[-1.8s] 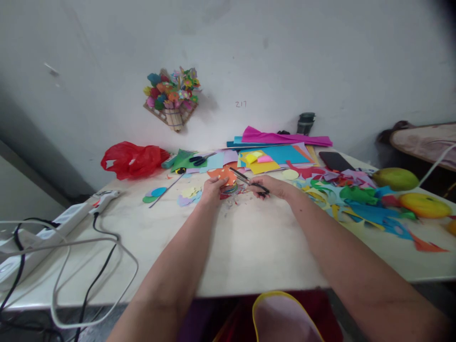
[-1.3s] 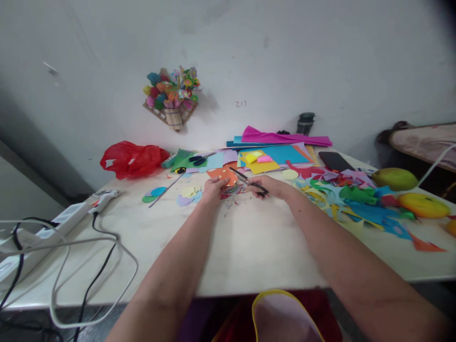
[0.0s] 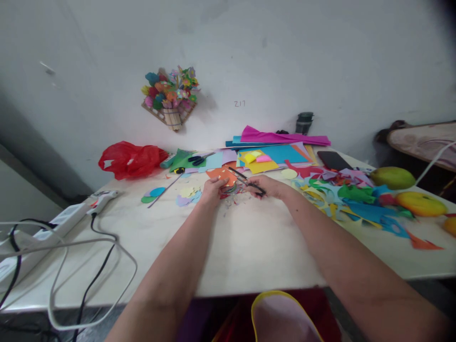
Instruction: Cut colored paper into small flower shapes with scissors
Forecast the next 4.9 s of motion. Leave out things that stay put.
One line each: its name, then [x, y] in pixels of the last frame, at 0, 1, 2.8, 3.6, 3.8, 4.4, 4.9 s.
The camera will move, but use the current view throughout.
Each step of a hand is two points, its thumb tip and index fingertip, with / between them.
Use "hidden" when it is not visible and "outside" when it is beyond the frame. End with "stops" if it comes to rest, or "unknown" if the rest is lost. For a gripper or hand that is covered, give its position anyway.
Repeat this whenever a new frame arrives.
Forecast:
black-handled scissors: [246, 182] [246, 182] [248, 171] [251, 168] [248, 171] [246, 172] [242, 176]
small round orange paper piece: [227, 179] [227, 178] [234, 183] [236, 186] [238, 187] [235, 183] [227, 178]
left hand: [231, 179]/[224, 180] [229, 178]/[224, 179] [237, 184]/[232, 182] [239, 186]/[233, 187] [240, 188]/[235, 189] [237, 185]/[233, 185] [231, 179]/[227, 181]
right hand: [242, 189]/[245, 190] [243, 188]/[246, 187] [241, 182]/[242, 173] [242, 179]/[246, 171] [242, 181]/[244, 173] [243, 183]/[242, 174] [236, 185]/[241, 180]

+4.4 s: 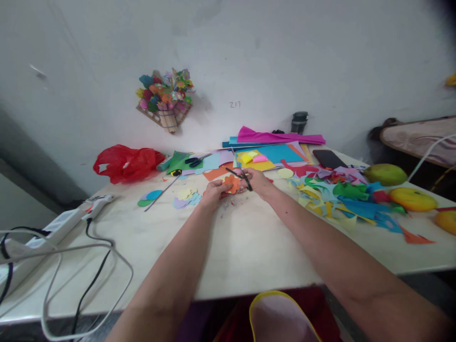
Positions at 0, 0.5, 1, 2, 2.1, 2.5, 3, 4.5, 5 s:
black-handled scissors: [242, 173] [239, 176] [236, 182] stops
small round orange paper piece: [232, 184] [224, 180] stops
left hand: [234, 186]/[230, 186] [228, 180]/[224, 182] [223, 177]/[220, 177] stops
right hand: [240, 184]/[239, 175] [233, 186]/[238, 181] [231, 189]/[237, 191] stops

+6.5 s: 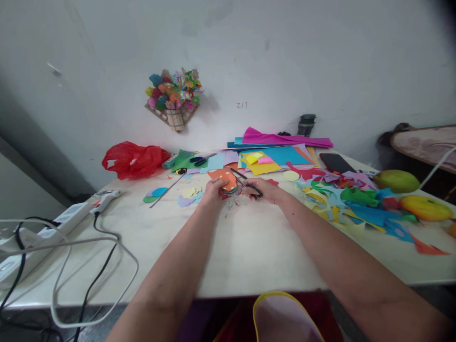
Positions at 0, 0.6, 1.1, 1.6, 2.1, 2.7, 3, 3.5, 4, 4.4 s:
black-handled scissors: [244, 183] [244, 181] [245, 181] [245, 181] [244, 181] [243, 181] [243, 181] [244, 181] [251, 173] [248, 176]
small round orange paper piece: [229, 181] [234, 179] [234, 179] [234, 179] [234, 179] [233, 179] [232, 179] [231, 181] [237, 189] [241, 195]
right hand: [240, 191]/[243, 191] [238, 187]/[242, 187] [239, 188]/[244, 189] [240, 188]/[244, 189] [239, 187]/[243, 187] [237, 186]/[242, 186] [237, 187]/[243, 187] [238, 188]/[243, 188] [244, 182]/[246, 177] [244, 186]/[243, 178]

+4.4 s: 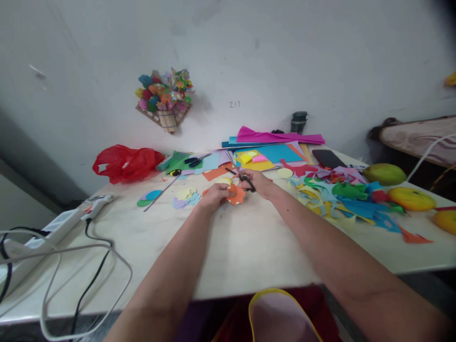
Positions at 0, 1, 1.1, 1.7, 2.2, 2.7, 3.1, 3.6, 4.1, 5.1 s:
black-handled scissors: [242, 176] [240, 178] [240, 180] [240, 183] [241, 186] stops
small round orange paper piece: [236, 195] [223, 179] stops
left hand: [236, 195]/[230, 195] [226, 180]/[222, 181] stops
right hand: [238, 186]/[237, 178] [234, 184]/[237, 186] [234, 184]/[237, 187] [235, 187]/[240, 191] [235, 193]/[241, 196] stops

